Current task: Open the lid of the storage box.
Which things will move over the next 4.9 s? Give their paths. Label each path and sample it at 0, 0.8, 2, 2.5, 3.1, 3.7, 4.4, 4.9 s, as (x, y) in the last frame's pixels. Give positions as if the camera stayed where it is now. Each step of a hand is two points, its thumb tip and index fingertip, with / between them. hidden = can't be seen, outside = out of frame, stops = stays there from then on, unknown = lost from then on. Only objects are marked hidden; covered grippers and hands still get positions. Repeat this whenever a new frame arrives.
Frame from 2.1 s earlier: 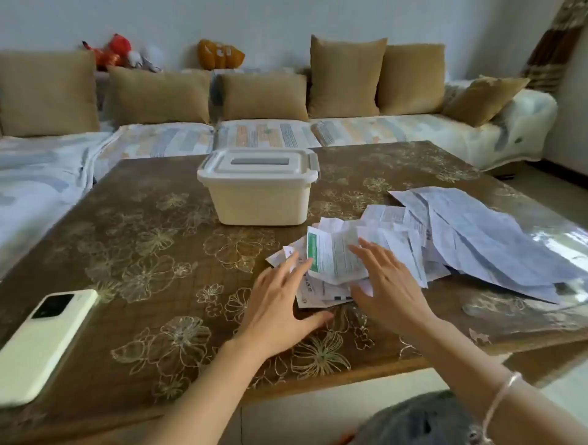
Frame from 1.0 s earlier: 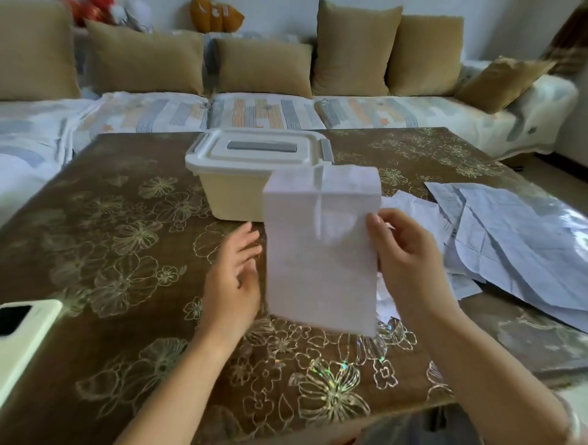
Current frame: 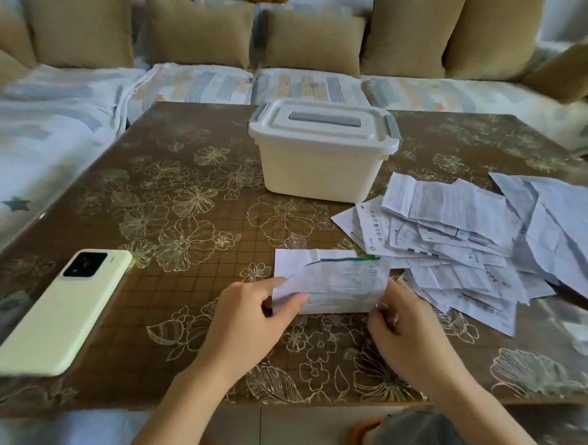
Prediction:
paper leaflet with green header: (329, 283) (325, 280) (325, 301) (324, 300) (320, 302) (322, 302) (316, 295) (289, 302)
left hand: (311, 292)/(305, 297) (302, 291)/(309, 262) (308, 285)/(305, 286) (297, 295)/(286, 287) (314, 308)/(309, 288) (319, 309)/(313, 285) (324, 310)/(315, 282) (264, 272)/(288, 258)
right hand: (370, 311)/(355, 303) (343, 301)/(360, 261) (345, 293)/(348, 276) (334, 294)/(341, 277) (346, 308)/(342, 289) (323, 294)/(352, 274) (336, 281)/(326, 293) (311, 320)/(297, 301)

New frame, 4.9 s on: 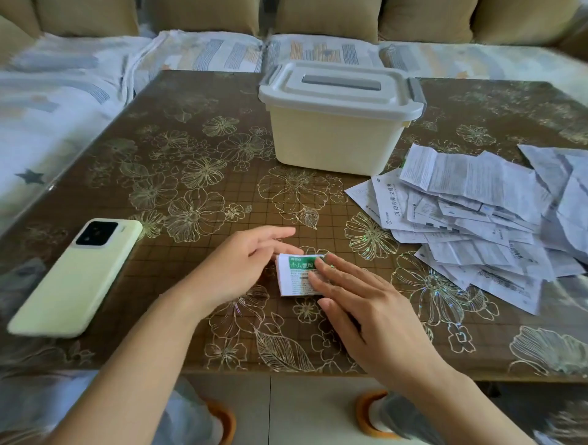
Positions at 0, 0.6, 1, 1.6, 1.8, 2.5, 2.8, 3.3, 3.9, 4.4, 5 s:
white box lid with grey handle: (341, 87) (341, 87) (341, 87) (341, 87) (341, 87) (341, 87) (342, 94) (341, 106) (344, 80) (197, 85) (190, 142)
cream plastic storage box: (335, 139) (335, 139) (335, 139) (335, 139) (335, 139) (335, 139) (344, 131) (352, 60) stops
paper leaflet with green header: (301, 274) (304, 276) (305, 276) (307, 277) (306, 276) (427, 133) (423, 129) (430, 135) (435, 52) (391, 60) (358, 97)
left hand: (275, 244)/(300, 230) (290, 263)/(303, 243) (299, 282)/(302, 264) (299, 285)/(302, 265) (299, 286)/(302, 267) (284, 67)/(257, 65) (280, 78)/(269, 100) (251, 84)/(243, 87) (275, 39)/(267, 58) (181, 128)/(184, 125) (176, 134)/(133, 150)
right hand: (324, 293)/(310, 274) (325, 298)/(318, 277) (324, 312)/(314, 279) (316, 247)/(327, 263) (313, 245)/(318, 250) (440, 107)/(432, 145) (415, 79)/(416, 135) (444, 94)/(426, 139) (445, 74)/(438, 56) (403, 86)/(409, 46) (370, 111)/(372, 105)

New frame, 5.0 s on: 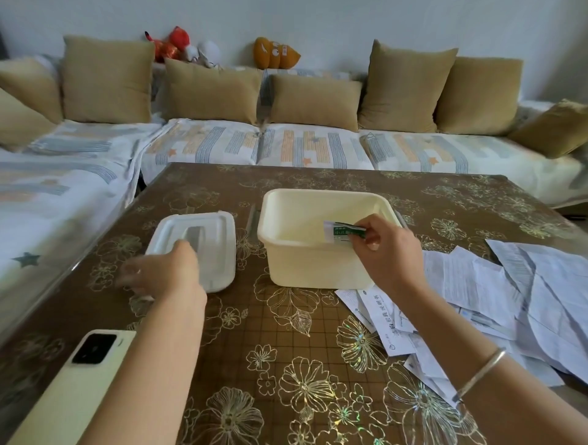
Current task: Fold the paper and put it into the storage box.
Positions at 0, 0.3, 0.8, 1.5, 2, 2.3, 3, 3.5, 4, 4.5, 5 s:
cream plastic storage box: (323, 242) (324, 244) (319, 253) (321, 248) (319, 250) (320, 252) (315, 250) (314, 239) stops
paper leaflet with green header: (343, 232) (344, 229) (314, 237) (289, 246) (286, 248) (285, 249) (286, 234) (286, 234) (286, 234) (286, 234) hidden
white printed paper leaflet: (455, 280) (455, 280) (455, 280) (455, 280) (455, 280) (455, 280) (455, 280) (455, 280) (446, 300) (399, 354) (337, 406)
left hand: (182, 247)/(140, 260) (313, 251)/(315, 232) (270, 203)/(283, 202) (261, 211)/(264, 197) (263, 210)/(264, 199) (265, 209)/(264, 199) (249, 211)/(257, 194) (272, 194)/(274, 188) (375, 292)/(390, 290) (324, 310)/(328, 301) (296, 360)/(288, 343)
right hand: (353, 233)/(354, 227) (354, 231)/(359, 227) (320, 223)/(318, 223) (294, 238)/(299, 231) (292, 242)/(292, 226) (291, 243)/(294, 231) (312, 225)/(315, 216) (439, 284)/(438, 273) (424, 318)/(418, 305) (458, 333)/(451, 352) (395, 370)/(371, 351)

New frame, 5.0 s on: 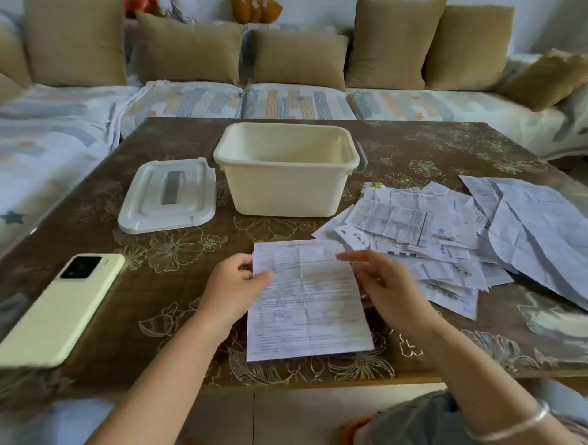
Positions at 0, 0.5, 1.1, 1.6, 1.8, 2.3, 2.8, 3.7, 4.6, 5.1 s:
white printed paper leaflet: (306, 297) (303, 288) (304, 261) (305, 266) (299, 264) (297, 257) (307, 279) (306, 280) (282, 285) (282, 274)
left hand: (272, 270)/(265, 259) (236, 279)/(250, 247) (285, 279)/(268, 266) (284, 289)/(297, 280) (301, 293)/(300, 281) (290, 275)/(287, 276) (288, 285)/(282, 265) (309, 299)/(308, 274) (292, 308)/(289, 303) (274, 266)/(280, 267)
right hand: (362, 272)/(339, 256) (350, 304)/(333, 290) (333, 280)/(352, 298) (329, 291)/(341, 265) (312, 304)/(312, 283) (322, 279)/(328, 273) (326, 286)/(334, 258) (309, 265)/(334, 268) (304, 286)/(288, 274) (303, 271)/(292, 256)

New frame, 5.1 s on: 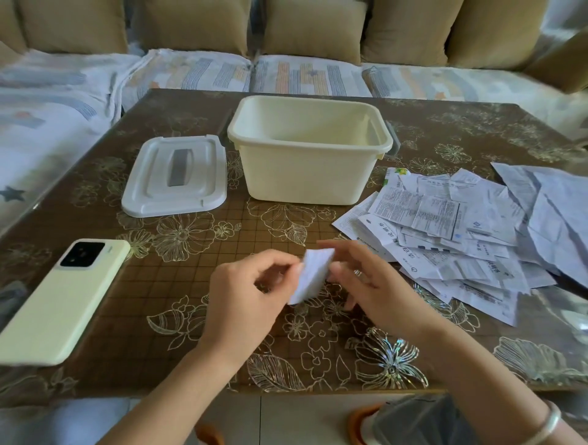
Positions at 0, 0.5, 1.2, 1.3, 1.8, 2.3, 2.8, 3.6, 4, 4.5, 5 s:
white printed paper leaflet: (311, 274) (309, 208) (286, 158) (280, 158) (271, 156) (280, 167) (284, 145) stops
small white printed paper leaflet: (418, 212) (418, 212) (418, 212) (418, 212) (418, 212) (418, 212) (418, 212) (405, 214) (345, 280) (335, 288) (339, 286)
left hand: (297, 262)/(304, 263) (289, 194)/(283, 190) (230, 91)/(241, 84) (235, 95)/(247, 89) (238, 104)/(249, 99) (237, 104)/(249, 97) (247, 93)/(262, 88) (328, 247)/(347, 244) (320, 279)/(309, 218) (311, 311)/(317, 303) (316, 300)/(302, 302)
right hand: (328, 268)/(315, 249) (312, 191)/(310, 200) (278, 152)/(280, 147) (274, 149)/(278, 144) (263, 144)/(269, 135) (259, 151)/(266, 132) (289, 108)/(285, 108) (410, 231)/(406, 227) (373, 284)/(374, 275) (363, 319)/(362, 311) (359, 303)/(362, 297)

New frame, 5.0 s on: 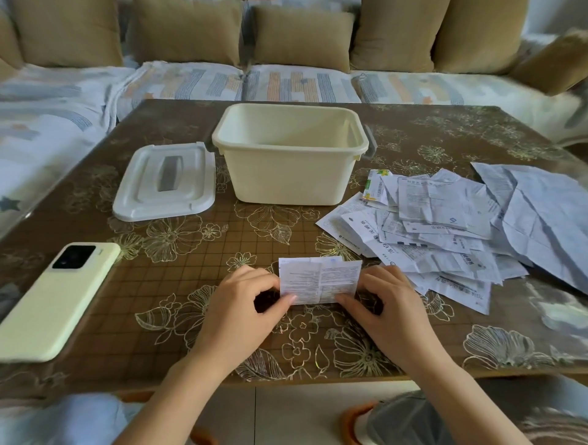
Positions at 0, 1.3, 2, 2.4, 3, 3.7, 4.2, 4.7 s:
small white printed paper leaflet: (318, 280) (310, 279) (307, 271) (309, 276) (309, 293) (288, 165) (284, 148) (284, 112)
left hand: (296, 294)/(285, 297) (311, 303)/(301, 284) (302, 280)/(295, 256) (301, 283)/(306, 272) (282, 275)/(304, 279) (278, 168)/(279, 155) (210, 86)/(218, 82) (225, 91)/(234, 93)
right hand: (337, 296)/(342, 291) (329, 300)/(320, 290) (329, 287)/(318, 284) (329, 276)/(325, 282) (339, 282)/(315, 285) (291, 163)/(292, 164) (281, 148)/(286, 146) (287, 116)/(289, 115)

